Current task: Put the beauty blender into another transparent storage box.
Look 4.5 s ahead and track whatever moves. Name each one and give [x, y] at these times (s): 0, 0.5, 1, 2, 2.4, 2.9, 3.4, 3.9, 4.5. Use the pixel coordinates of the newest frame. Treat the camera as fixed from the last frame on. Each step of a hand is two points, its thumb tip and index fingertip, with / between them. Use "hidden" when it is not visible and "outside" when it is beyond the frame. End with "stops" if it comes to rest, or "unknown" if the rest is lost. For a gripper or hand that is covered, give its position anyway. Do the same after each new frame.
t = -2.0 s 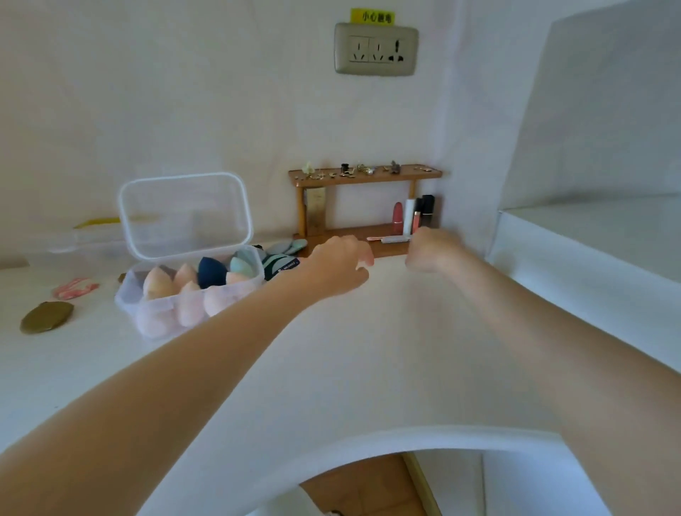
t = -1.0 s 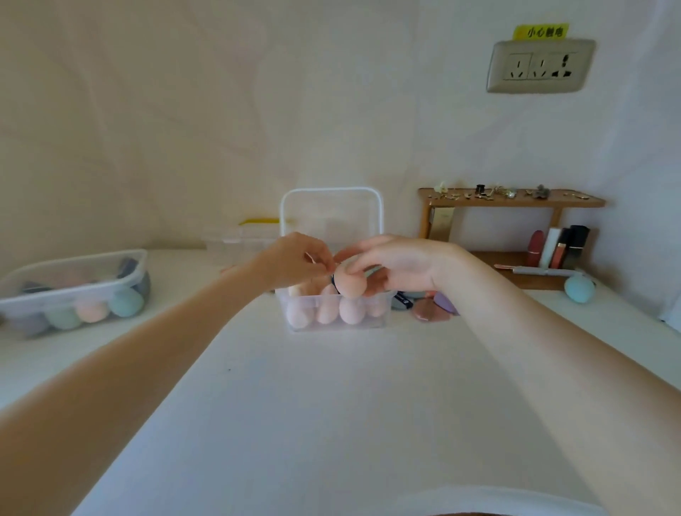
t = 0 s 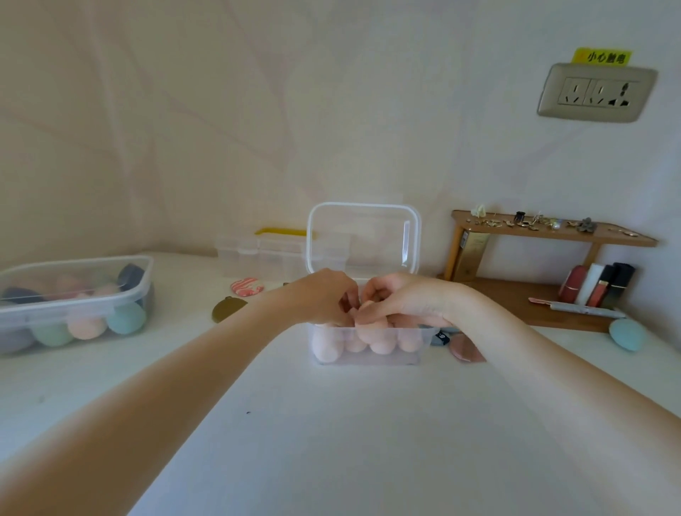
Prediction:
peach beauty blender: [371, 325] [361, 337] [358, 346] [359, 338] stops
teal beauty blender: [628, 334] [628, 334] [628, 334] [628, 334] [628, 334] [628, 334] [628, 334] [628, 322] [429, 270]
left hand: [360, 315]/[356, 310] [349, 303]/[345, 312] [353, 306]/[344, 314] [386, 311]/[378, 324] [392, 337]/[368, 322] [383, 297]/[387, 316] [508, 283]/[521, 298] [558, 307]/[563, 318] [404, 298]/[408, 302]
right hand: [352, 320]/[361, 310] [361, 331]/[351, 321] [350, 337]/[363, 327] [406, 294]/[387, 304] [389, 316]/[399, 321] [393, 320]/[393, 311] [544, 297]/[535, 294] [597, 330]/[610, 322] [420, 271]/[412, 262]

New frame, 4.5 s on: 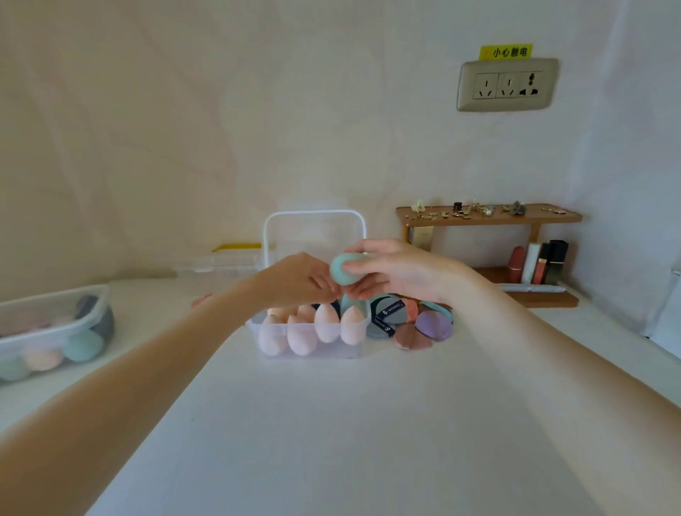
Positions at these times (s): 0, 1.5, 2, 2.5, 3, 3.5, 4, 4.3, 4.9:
teal beauty blender: [347, 268] [331, 343] stops
clear lid with white rim: [314, 240] [314, 240] [314, 240] [314, 240] [311, 247] [312, 248] [308, 250] [291, 266] [303, 303]
left hand: [336, 297]/[340, 300] [302, 330]/[316, 325] [304, 319]/[320, 318] [280, 309]/[299, 299] [261, 242]/[274, 225] [280, 234]/[280, 193] [256, 231]/[266, 196] [231, 254]/[255, 250] [276, 344]/[273, 324]
right hand: [342, 270]/[335, 263] [317, 346]/[329, 333] [309, 321]/[322, 314] [310, 309]/[323, 305] [355, 226]/[350, 230] [371, 244]/[358, 220] [313, 219]/[321, 206] [322, 287]/[310, 276] [326, 324]/[318, 318]

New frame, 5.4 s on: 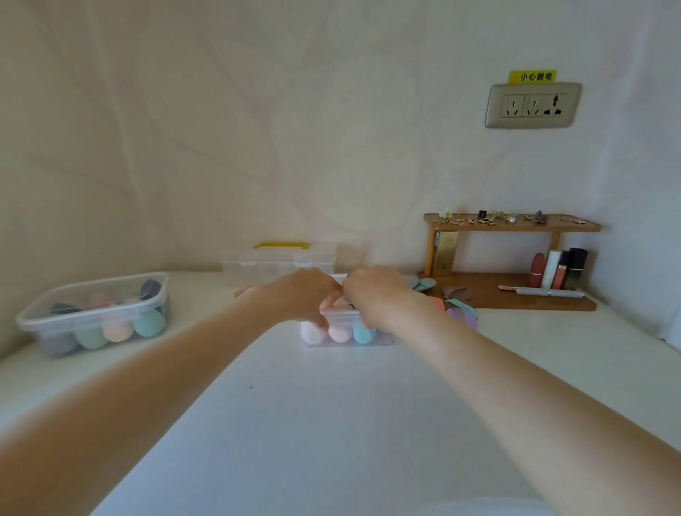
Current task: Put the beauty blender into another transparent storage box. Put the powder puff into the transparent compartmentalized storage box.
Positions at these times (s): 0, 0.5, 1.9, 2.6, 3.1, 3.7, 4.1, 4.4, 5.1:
peach beauty blender: [339, 331] [333, 326] [124, 260] [143, 246] stops
teal beauty blender: [364, 333] [355, 326] [147, 261] [162, 246] stops
clear box of mostly peach blenders: [346, 328] [342, 309] [139, 254] [158, 239] stops
clear lid with white rim: [345, 295] [340, 279] [132, 233] [155, 222] stops
lidded clear box of multicolored blenders: [98, 314] [98, 314] [151, 290] [169, 270] stops
clear compartment box with yellow handle: [280, 262] [280, 262] [280, 262] [280, 262] [255, 258] [272, 276] [280, 300] [287, 301] [284, 297]
olive leaf-shaped powder puff: [234, 312] [234, 312] [234, 312] [234, 312] [234, 312] [234, 312] [234, 312] [234, 312] [209, 368]
pink and white striped powder puff: [243, 293] [243, 293] [243, 293] [243, 293] [243, 293] [243, 293] [243, 293] [243, 293] [233, 368]
left hand: [332, 320]/[334, 304] [316, 308]/[323, 276] [124, 323]/[138, 285] [166, 293]/[165, 274] [236, 273]/[219, 255] [244, 293]/[219, 268] [248, 325]/[230, 264] [249, 331]/[225, 268] [242, 323]/[226, 267]
right hand: [363, 299]/[357, 304] [359, 306]/[341, 283] [166, 306]/[151, 287] [189, 288]/[172, 273] [274, 267]/[272, 245] [313, 272]/[294, 261] [321, 299]/[306, 276] [317, 253]/[317, 245] [207, 356]/[191, 352]

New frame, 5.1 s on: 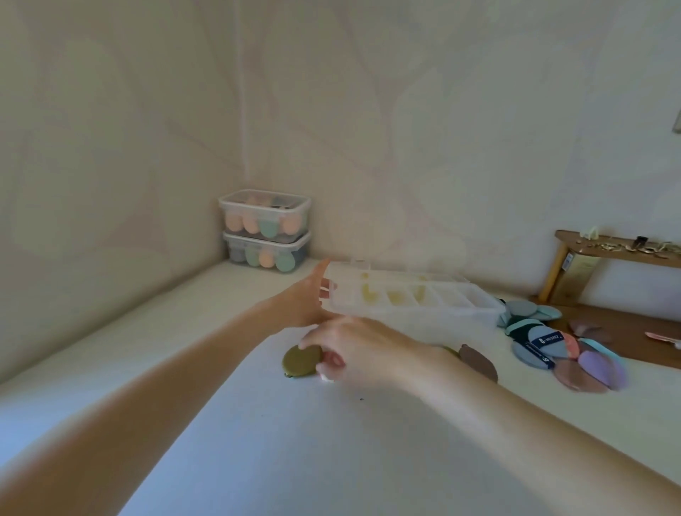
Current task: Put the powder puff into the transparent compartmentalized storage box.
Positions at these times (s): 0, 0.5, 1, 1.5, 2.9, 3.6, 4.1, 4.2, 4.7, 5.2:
clear compartment box with yellow handle: [410, 306] [406, 307] [416, 311] [404, 328] [417, 310] [407, 321] stops
olive leaf-shaped powder puff: [301, 360] [382, 358] [336, 304] hidden hidden hidden hidden hidden hidden hidden
pink and white striped powder puff: [331, 368] [420, 402] [420, 402] [420, 402] [338, 313] hidden hidden hidden hidden hidden
olive-brown leaf-shaped powder puff: [447, 350] [447, 350] [447, 350] [447, 350] hidden [442, 362] [434, 357] [445, 360] [432, 345] [361, 288]
left hand: [348, 323]/[333, 258] [357, 332]/[330, 270] [357, 335]/[341, 278] [356, 333]/[342, 312] [354, 331]/[339, 304] [356, 333]/[344, 308] [356, 334]/[342, 308] [356, 332]/[343, 306] stops
right hand: [320, 355]/[301, 346] [378, 346]/[381, 357] [337, 291]/[342, 291] [364, 285]/[349, 297] [344, 301]/[346, 307] [453, 331]/[429, 356] [443, 340]/[448, 358] [426, 314]/[426, 328] [437, 333]/[445, 336] [371, 270]/[373, 281]

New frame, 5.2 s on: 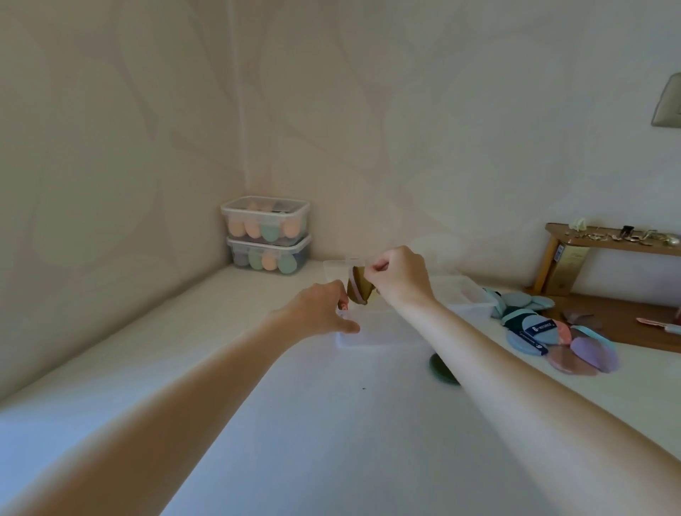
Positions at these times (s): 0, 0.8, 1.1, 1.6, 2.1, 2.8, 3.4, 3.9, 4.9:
clear compartment box with yellow handle: [404, 316] [416, 308] [407, 313] [413, 314] [405, 315] [408, 315] [411, 309] [409, 315] [427, 317]
olive-brown leaf-shaped powder puff: [360, 285] [347, 302] [353, 302] [353, 302] [353, 302] hidden hidden hidden hidden
mauve leaf-shaped powder puff: [471, 354] [471, 354] [471, 354] [454, 349] [381, 283] [360, 311] [360, 311] [360, 311] hidden
dark green leaf-shaped powder puff: [443, 369] [443, 369] [443, 369] [443, 369] [443, 369] [443, 369] [427, 358] [397, 266] [388, 321]
left hand: [360, 325]/[344, 300] [352, 326]/[356, 281] [357, 321]/[362, 282] [359, 323]/[372, 284] [357, 323]/[366, 275] [358, 321]/[373, 297] [358, 320]/[369, 299] [360, 317]/[370, 293] [377, 327]/[386, 298]
right hand: [369, 267]/[371, 278] [352, 290]/[354, 291] [418, 289]/[418, 297] [455, 348]/[438, 332] [385, 277]/[387, 263] [392, 289]/[390, 299] [442, 350]/[403, 342] [394, 269]/[416, 281] [389, 301]/[392, 315]

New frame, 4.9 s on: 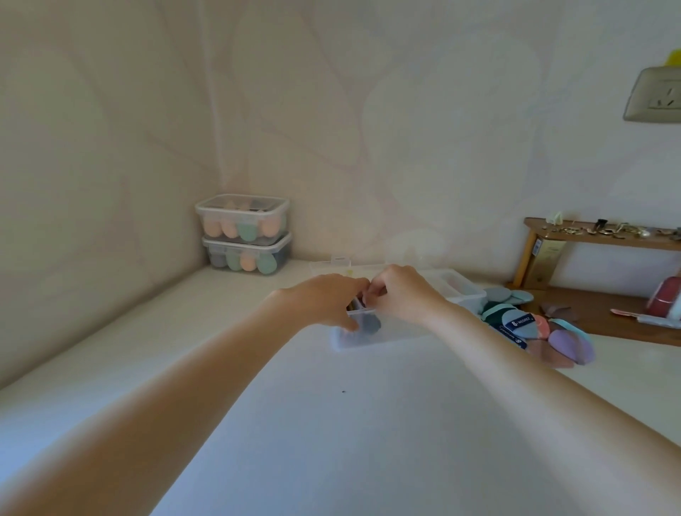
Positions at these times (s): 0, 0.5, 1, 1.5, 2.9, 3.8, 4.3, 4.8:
gray-blue round puff with navy ribbon: [520, 322] [517, 299] [514, 276] [375, 300] [377, 305] hidden hidden hidden
blue round puff with navy ribbon: [512, 337] [512, 337] [512, 337] [512, 337] [494, 318] [368, 277] [377, 302] [369, 318]
left hand: [357, 327]/[366, 296] [365, 319]/[381, 301] [367, 324]/[377, 303] [369, 324]/[370, 297] [363, 327]/[379, 295] [361, 325]/[373, 298] [359, 328]/[372, 306] [351, 327]/[355, 297]
right hand: [370, 300]/[373, 314] [493, 272]/[489, 275] [510, 284]/[500, 273] [378, 280]/[376, 274] [504, 306]/[497, 296] [381, 274]/[371, 270] [369, 285]/[367, 287] [368, 300]/[366, 312]

